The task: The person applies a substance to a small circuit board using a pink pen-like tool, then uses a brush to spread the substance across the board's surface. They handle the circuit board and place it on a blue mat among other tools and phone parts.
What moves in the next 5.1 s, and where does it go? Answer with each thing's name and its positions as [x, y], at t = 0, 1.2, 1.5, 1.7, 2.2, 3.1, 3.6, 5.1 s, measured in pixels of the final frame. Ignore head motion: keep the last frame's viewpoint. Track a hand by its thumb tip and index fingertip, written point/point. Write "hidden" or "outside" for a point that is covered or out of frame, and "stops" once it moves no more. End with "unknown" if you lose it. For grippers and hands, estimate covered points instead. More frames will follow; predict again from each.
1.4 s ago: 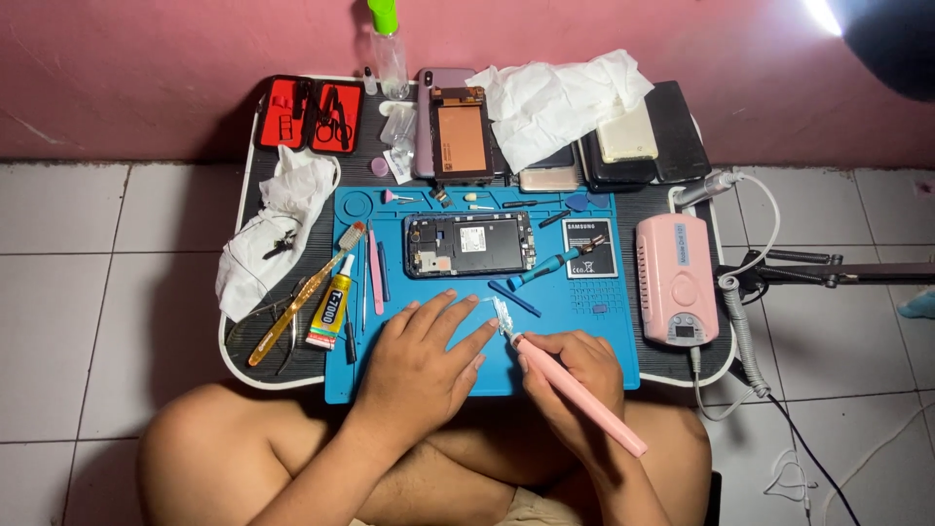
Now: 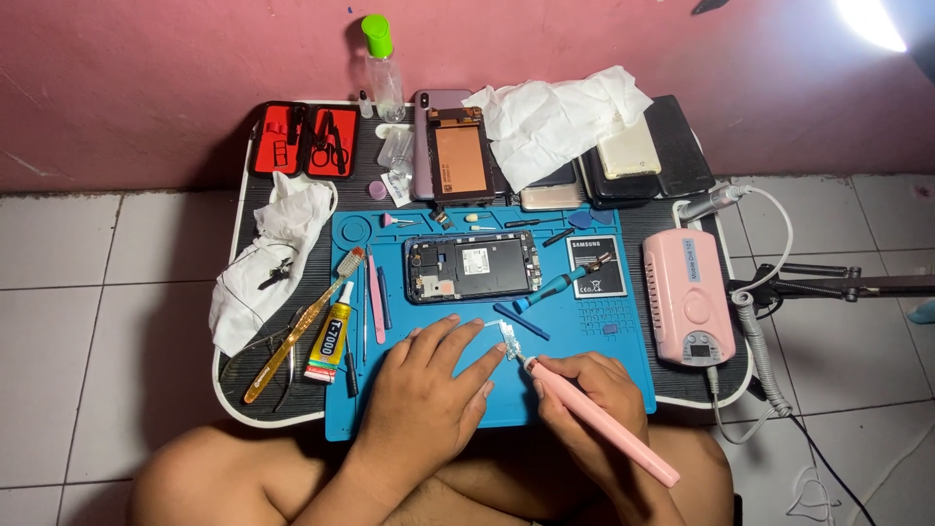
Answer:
left hand: [488, 386]/[503, 346] [487, 387]/[503, 350] [486, 387]/[501, 350] [487, 388]/[502, 351] [486, 388]/[503, 350] [490, 387]/[502, 347] [492, 389]/[488, 334] [495, 402]/[509, 363]

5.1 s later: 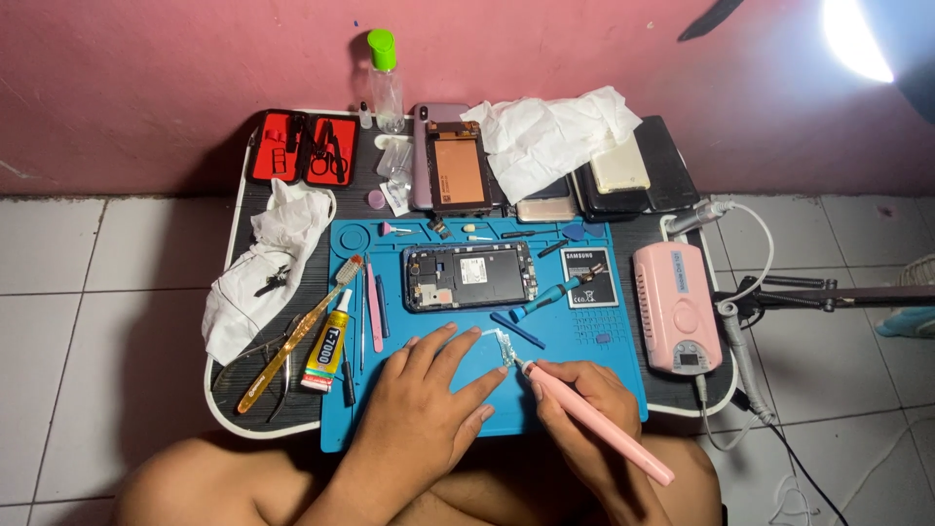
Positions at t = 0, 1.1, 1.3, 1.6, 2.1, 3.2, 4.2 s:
left hand: [490, 410]/[504, 371] [497, 446]/[504, 371] stops

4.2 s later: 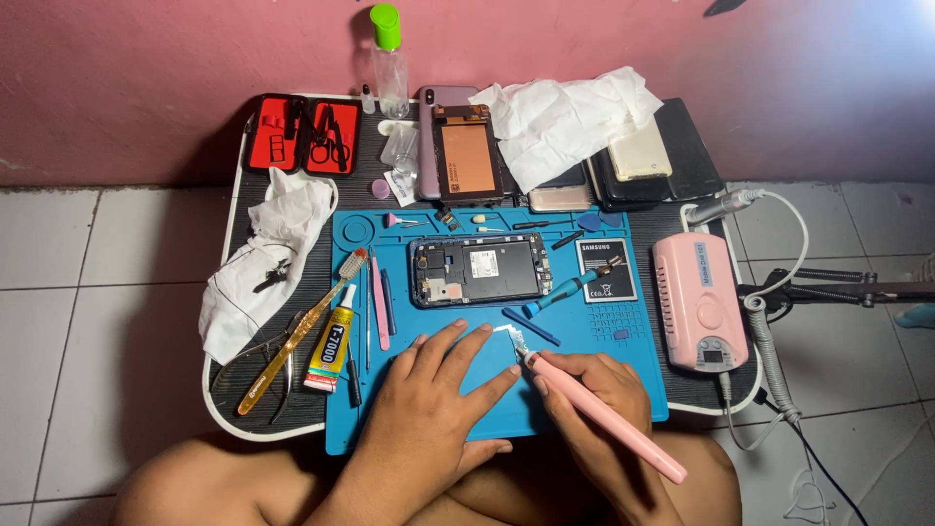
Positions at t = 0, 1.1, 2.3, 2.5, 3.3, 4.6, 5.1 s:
pink pen-like tool: [605, 416] [602, 416] [630, 396] [644, 375] [626, 371] [628, 362] [628, 362]
left hand: [508, 449]/[517, 370] [510, 450]/[517, 370] [501, 391]/[520, 364] [486, 460]/[520, 367] [498, 448]/[527, 364] [484, 437]/[530, 363] [484, 431]/[531, 363]
right hand: [543, 380]/[537, 361] [540, 381]/[536, 358] [558, 365]/[553, 350] [562, 348]/[559, 352] [551, 353]/[547, 354] [552, 344]/[548, 345] [553, 343]/[550, 347]

